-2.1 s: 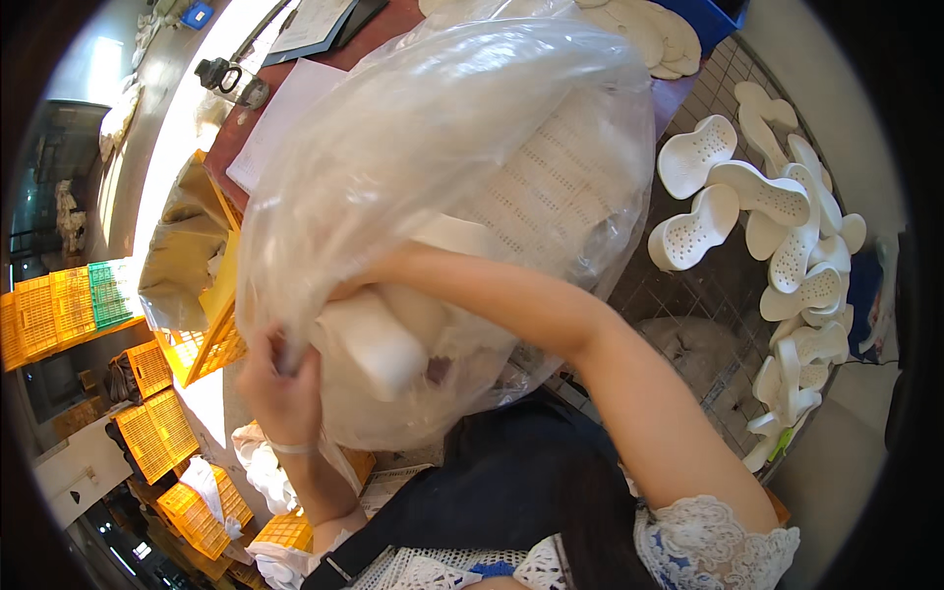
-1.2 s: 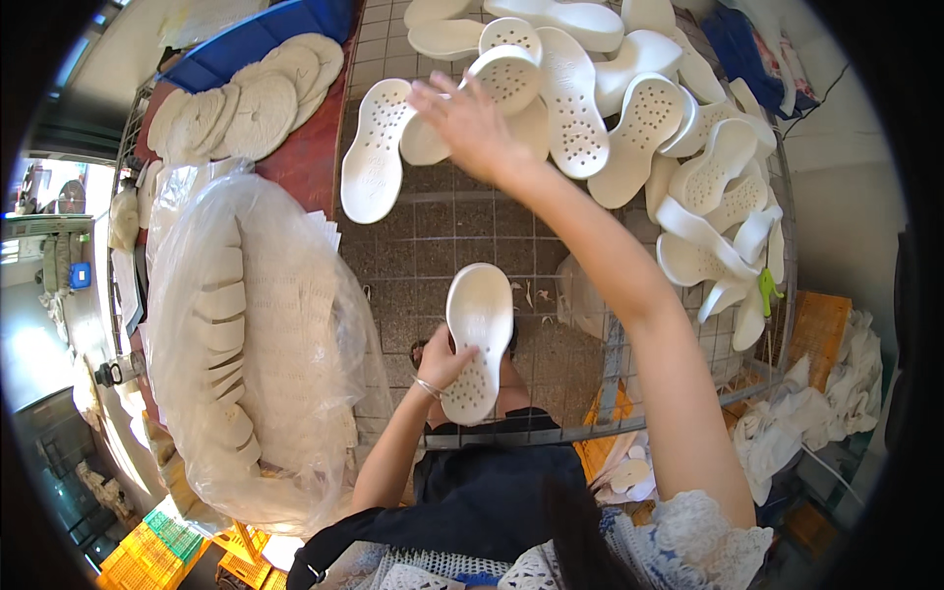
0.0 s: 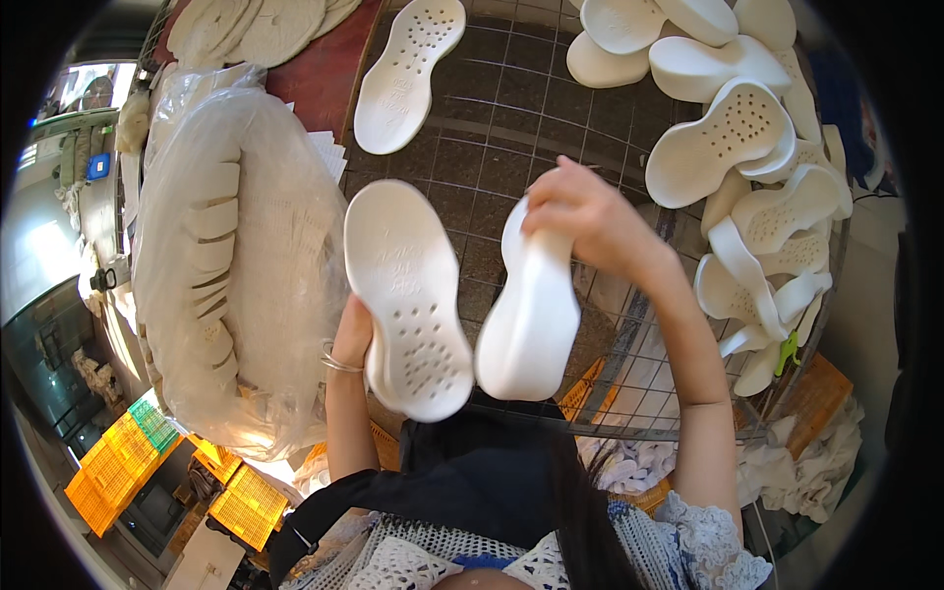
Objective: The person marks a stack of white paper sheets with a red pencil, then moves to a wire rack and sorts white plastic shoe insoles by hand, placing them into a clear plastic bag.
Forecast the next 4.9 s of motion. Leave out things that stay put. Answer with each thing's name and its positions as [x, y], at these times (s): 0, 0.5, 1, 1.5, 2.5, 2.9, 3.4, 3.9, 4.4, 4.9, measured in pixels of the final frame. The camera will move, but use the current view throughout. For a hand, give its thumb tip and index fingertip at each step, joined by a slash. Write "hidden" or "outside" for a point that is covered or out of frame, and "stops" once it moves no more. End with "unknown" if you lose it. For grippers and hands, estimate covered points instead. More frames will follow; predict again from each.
clear plastic bag: [236, 258] [236, 258] [236, 258] [257, 292] [271, 271] stops
white plastic insole: [378, 361] [489, 235] [512, 271] [234, 427] hidden hidden hidden hidden hidden hidden
white plastic insole: [464, 277] [445, 260] [447, 318] [222, 455] hidden hidden hidden hidden hidden hidden
white plastic insole: [406, 295] [409, 229] [443, 297] [239, 449] hidden hidden hidden hidden hidden hidden
white plastic insole: [528, 302] [525, 255] [533, 288] [236, 411] hidden hidden hidden hidden hidden hidden
white plastic insole: hidden hidden hidden hidden [597, 267] [561, 278] stops
white plastic insole: hidden hidden hidden hidden [760, 290] [568, 349] [582, 397] [717, 423] [650, 406] [312, 399]
white plastic insole: hidden hidden hidden hidden hidden [735, 295] [604, 324] [684, 358] [605, 379] [328, 339]
white plastic insole: [715, 140] [715, 140] [715, 140] [715, 140] [715, 140] [715, 140] [784, 194] [614, 331] [569, 371] [340, 306]
white plastic insole: hidden hidden hidden hidden [752, 340] [752, 340] [752, 340] [751, 348] [570, 379] [366, 308]
white plastic insole: hidden hidden hidden hidden hidden [796, 263] [796, 263] [796, 263] [765, 238] [574, 356]
left hand: [377, 289]/[401, 257] [390, 283]/[398, 246] [437, 401]/[445, 372] [318, 416]/[311, 404] [509, 165]/[574, 208] [523, 318]/[541, 324] [610, 345]/[613, 267] [660, 331]/[675, 335] [579, 342]/[586, 340] [328, 353]/[302, 326]
right hand: [547, 209]/[528, 201] [535, 299]/[533, 272] [496, 362]/[566, 317] [304, 452]/[262, 409] [711, 267]/[722, 248] [687, 308]/[722, 262] [757, 206]/[777, 224] [732, 358]/[741, 351] [765, 232]/[764, 208] [381, 310]/[371, 287]

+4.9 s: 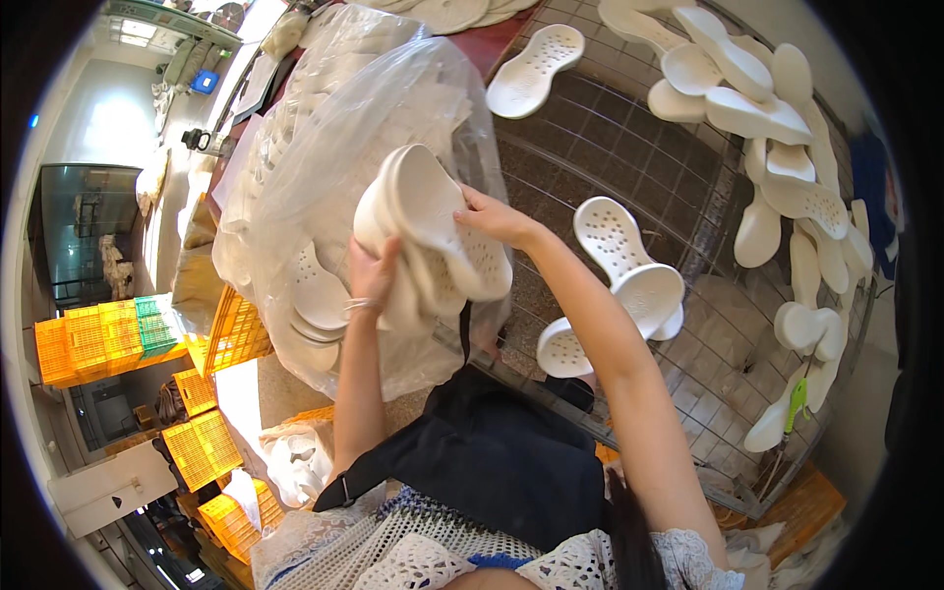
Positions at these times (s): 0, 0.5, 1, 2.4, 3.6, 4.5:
clear plastic bag: [354, 199] [354, 199] [314, 209] [375, 161] [375, 161] [364, 179]
white plastic insole: [534, 69] [534, 69] [534, 69] [494, 273] [572, 213] [571, 259]
white plastic insole: [376, 243] [447, 246] [428, 284] hidden hidden hidden
white plastic insole: [398, 236] [448, 235] [407, 260] hidden hidden hidden
white plastic insole: [413, 229] [468, 225] [412, 242] hidden hidden hidden
white plastic insole: [445, 218] [486, 213] [443, 226] hidden hidden hidden
white plastic insole: [619, 317] [619, 317] [619, 317] [619, 317] [649, 265] hidden
left hand: [393, 246]/[373, 230] [385, 287]/[364, 244] [263, 240]/[261, 220] [462, 202]/[539, 246] [591, 246]/[585, 222] [312, 188]/[267, 154]
right hand: [461, 218]/[456, 206] [430, 235]/[472, 191] [407, 294]/[417, 237] [644, 247]/[668, 237] [651, 319]/[669, 309] [597, 304]/[644, 233]

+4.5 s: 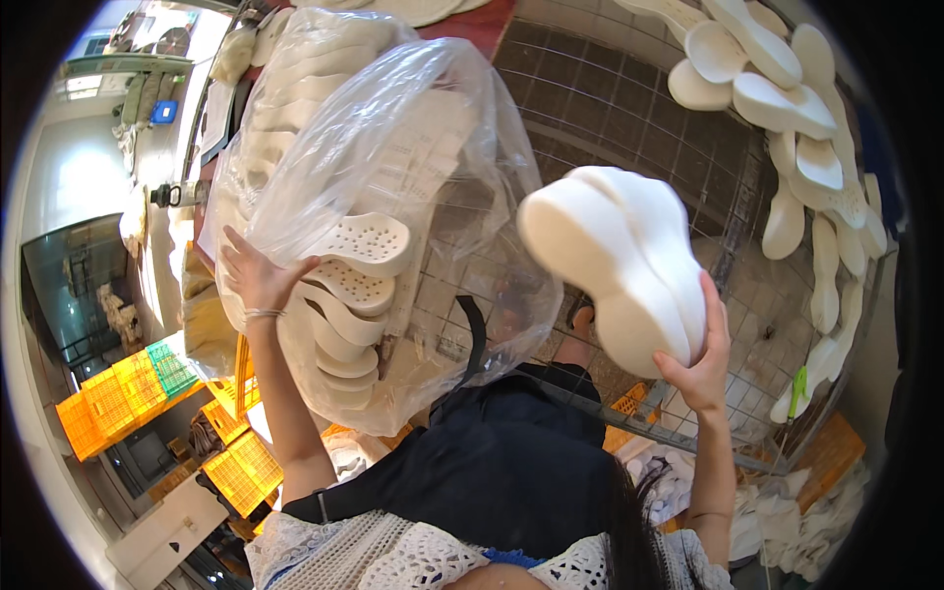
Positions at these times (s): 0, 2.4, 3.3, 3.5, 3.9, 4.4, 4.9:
clear plastic bag: [369, 221] [402, 215] stops
white plastic insole: hidden [732, 320] [719, 383] stops
white plastic insole: hidden [850, 232] [818, 266] [652, 283] [490, 250] [561, 185] [619, 266]
white plastic insole: [846, 328] [846, 328] [846, 328] [847, 322] [675, 256] [617, 306] [691, 269]
left hand: [313, 245]/[251, 219] [729, 313]/[725, 323] [728, 245]/[715, 224] [665, 291]/[651, 289] [558, 270]/[536, 243] [572, 273]/[567, 229] [596, 277]/[597, 244]
right hand: [646, 345]/[690, 265] [808, 257]/[823, 252] [856, 308]/[849, 293] [845, 317]/[854, 318] [705, 284]/[704, 271] [640, 222]/[663, 174] [675, 301]/[696, 279]

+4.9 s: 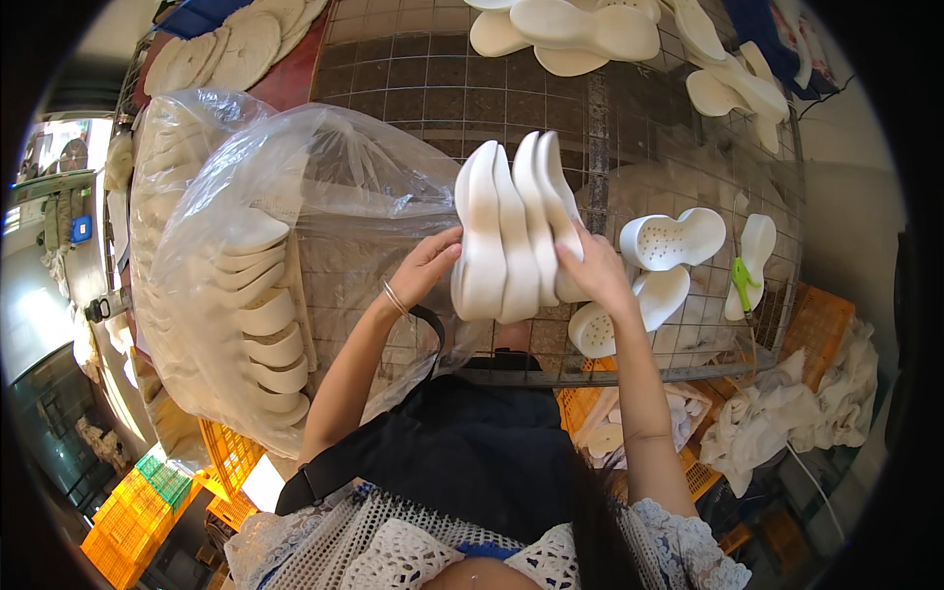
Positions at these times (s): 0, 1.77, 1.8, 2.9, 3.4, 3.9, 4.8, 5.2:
clear plastic bag: [273, 265] [307, 223] [304, 225] [276, 235] stops
white plastic insole: [642, 307] [642, 307] [642, 307] [610, 312] [561, 241] [568, 281] [499, 317] [503, 241]
white plastic insole: [673, 239] [673, 239] [673, 239] hidden [548, 228] [556, 269] [466, 302] [475, 248]
white plastic insole: [749, 265] [749, 265] [749, 265] [705, 208] [491, 217] [501, 256] [410, 311] [420, 268]
white plastic insole: hidden hidden hidden [782, 103] [738, 112] [625, 160] stops
left hand: [460, 252]/[456, 221] [204, 128]/[180, 136] [255, 139]/[229, 130] [615, 301]/[599, 300] [497, 210]/[512, 222] [491, 238]/[515, 250] [362, 299]/[402, 273] [382, 315]/[369, 289]
right hand: [548, 243]/[571, 214] [472, 250]/[494, 176] [520, 273]/[556, 199] [722, 230]/[734, 221] [755, 149]/[752, 116] [727, 143]/[730, 109] [539, 273]/[520, 236] [464, 335]/[502, 270]

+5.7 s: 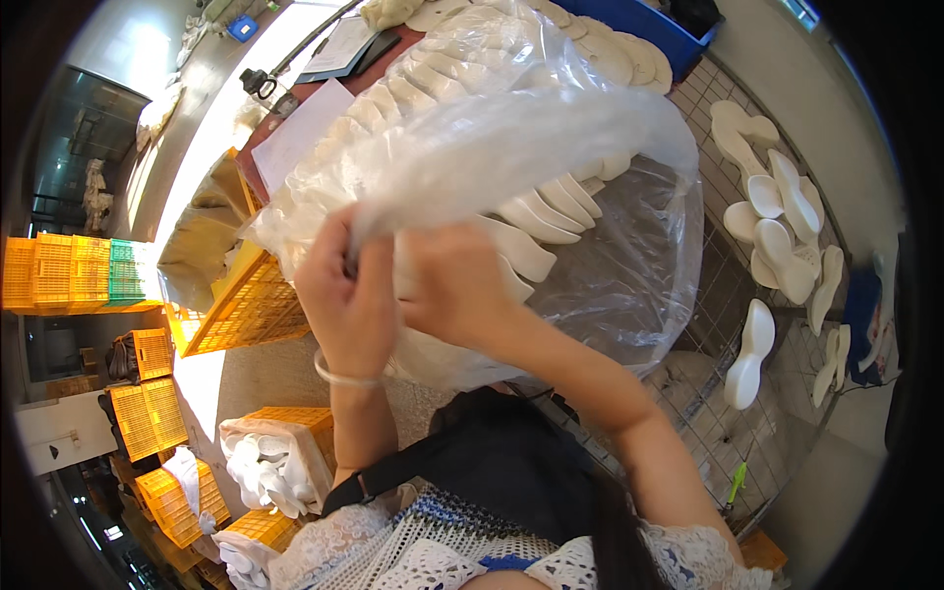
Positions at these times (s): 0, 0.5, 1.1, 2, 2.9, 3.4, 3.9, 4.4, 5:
clear plastic bag: [479, 199] [517, 211] [517, 211] [517, 211] [517, 211] [479, 192] [489, 216] stops
white plastic insole: [749, 354] [749, 354] [783, 255] [666, 390] [700, 356] [591, 283] hidden hidden hidden
white plastic insole: [782, 260] [782, 260] [786, 271] [644, 365] [702, 349] [572, 280] hidden hidden hidden
white plastic insole: hidden hidden [748, 122] [748, 122] [748, 122] [748, 122] [748, 122] [748, 122] [750, 146]
left hand: [389, 242]/[387, 217] [594, 379]/[612, 345] [778, 276]/[778, 261] [678, 338]/[666, 336] [687, 385]/[683, 347] [449, 167]/[461, 141] [426, 294]/[438, 253] [770, 325]/[778, 309] [709, 115]/[715, 95]
right hand: [417, 304]/[417, 246] [688, 327]/[719, 309] [786, 288]/[803, 261] [778, 316]/[777, 301] [681, 341]/[731, 321] [535, 261]/[516, 180] [594, 250]/[592, 229] [800, 276]/[811, 263] [827, 232]/[839, 224]

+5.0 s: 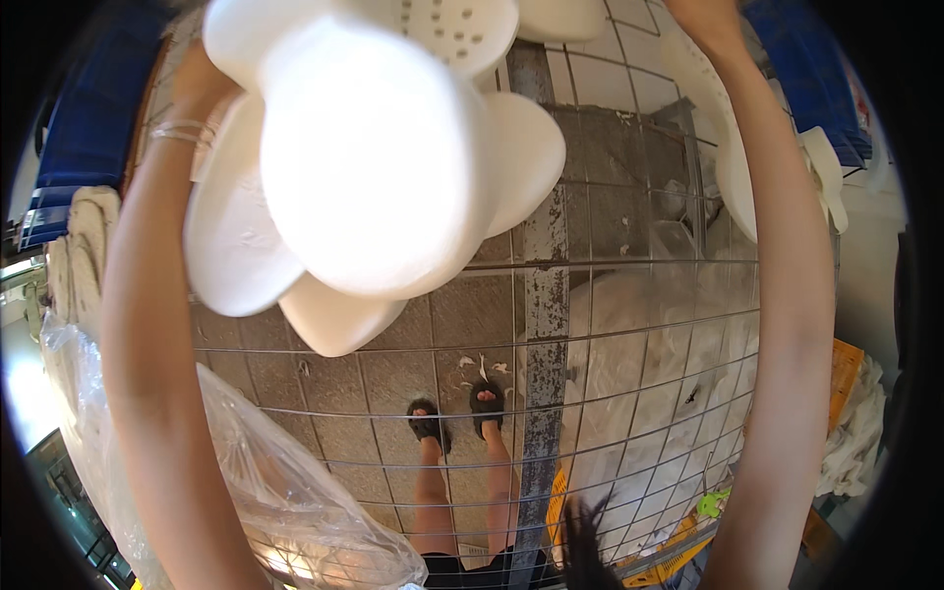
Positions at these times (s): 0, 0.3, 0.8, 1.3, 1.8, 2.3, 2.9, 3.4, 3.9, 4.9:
clear plastic bag: [243, 487] [243, 487] [243, 487] [243, 487] [243, 487] [243, 487] [243, 487] [243, 487] [243, 487] [218, 474]
white plastic insole: [654, 41] [676, 56] [828, 415] outside outside outside outside outside [382, 585] hidden
white plastic insole: [159, 148] [123, 284] [163, 533] outside [458, 582] [471, 559] outside outside [372, 574] hidden
white plastic insole: [243, 214] [243, 214] [243, 214] [503, 562] outside outside outside outside outside hidden
white plastic insole: [354, 140] [354, 140] [354, 140] [354, 140] [354, 140] [354, 140] [439, 376] [451, 419] [490, 387] hidden
left hand: [242, 68]/[228, 32] [212, 87]/[211, 54] [169, 561]/[165, 529] outside [435, 587]/[460, 562] [460, 566]/[479, 541] outside/[312, 576] outside/[334, 579] outside/[243, 588] [122, 546]/[106, 523]
right hand: outside [731, 93]/[700, 30] [827, 459]/[823, 414] outside outside/[621, 580] [657, 584]/[655, 560] outside outside outside [181, 524]/[159, 507]

